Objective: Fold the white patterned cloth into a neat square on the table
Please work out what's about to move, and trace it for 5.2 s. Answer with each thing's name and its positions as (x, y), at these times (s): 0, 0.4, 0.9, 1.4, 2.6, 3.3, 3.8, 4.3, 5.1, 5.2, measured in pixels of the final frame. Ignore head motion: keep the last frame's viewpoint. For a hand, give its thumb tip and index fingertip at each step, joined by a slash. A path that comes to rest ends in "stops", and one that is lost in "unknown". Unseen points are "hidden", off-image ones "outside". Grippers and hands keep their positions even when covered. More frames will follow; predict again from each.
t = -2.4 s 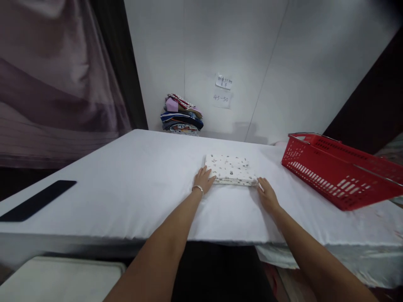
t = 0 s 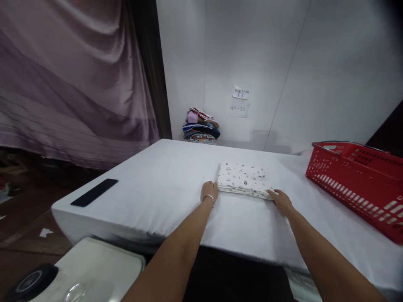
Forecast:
right hand: (268, 189)/(273, 190) (269, 188)/(273, 189) (224, 184)/(223, 184) (220, 183)/(219, 186) (221, 188)/(221, 188) (222, 185)/(223, 186) (221, 186)/(223, 187) (223, 183)/(224, 184) (222, 188)/(222, 188) (222, 189)/(222, 189)

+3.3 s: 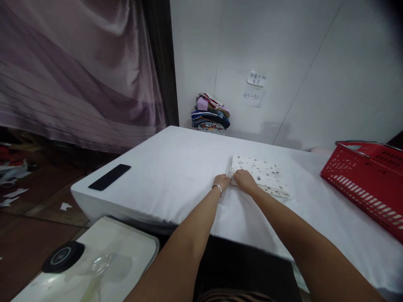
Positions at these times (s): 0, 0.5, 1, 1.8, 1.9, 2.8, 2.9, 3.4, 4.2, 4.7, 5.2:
right hand: (234, 178)/(235, 179) (233, 179)/(235, 180) (236, 176)/(236, 178) (234, 182)/(234, 182) (235, 183)/(233, 182) (285, 186)/(285, 192) (284, 186)/(285, 193) (282, 182)/(285, 189) (283, 190)/(286, 184) (285, 187)/(287, 185) (287, 191)/(286, 186)

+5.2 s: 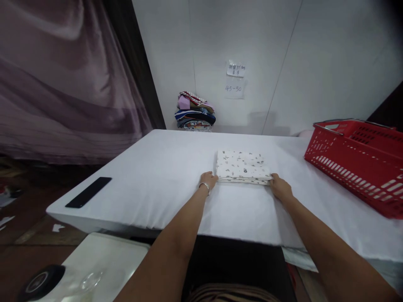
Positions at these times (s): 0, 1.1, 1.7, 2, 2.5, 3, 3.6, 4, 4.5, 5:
left hand: (216, 177)/(217, 181) (228, 170)/(228, 162) (229, 171)/(225, 165) (230, 171)/(226, 165) (229, 163)/(222, 157) (229, 163)/(223, 157) (223, 165)/(220, 161) (227, 175)/(229, 175) (225, 177)/(227, 176) (226, 177)/(227, 178)
right hand: (271, 180)/(271, 175) (255, 185)/(255, 174) (249, 164)/(252, 158) (250, 168)/(253, 163) (250, 167)/(253, 162) (253, 161)/(255, 157) (251, 180)/(247, 177) (243, 177)/(241, 176) stops

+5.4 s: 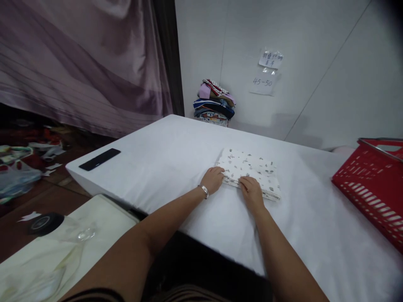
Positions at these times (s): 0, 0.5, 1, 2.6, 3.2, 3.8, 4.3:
white patterned cloth: (248, 172) (248, 172) (247, 172) (245, 172) (235, 198) (232, 203) (232, 205)
left hand: (223, 178)/(225, 179) (222, 178)/(224, 179) (222, 178)/(224, 179) (220, 179)/(223, 180) (214, 191)/(213, 191) (214, 195)/(223, 204) (211, 188)/(220, 198)

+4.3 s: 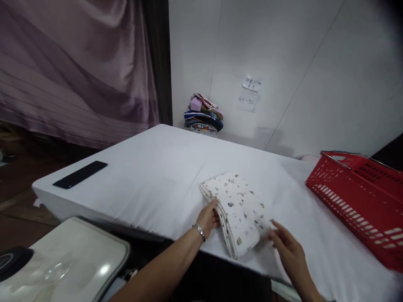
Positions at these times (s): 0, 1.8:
white patterned cloth: (236, 212) (265, 230)
left hand: (216, 198)/(224, 207) (268, 212)/(260, 208)
right hand: (268, 233)/(269, 221) (264, 231)/(259, 224)

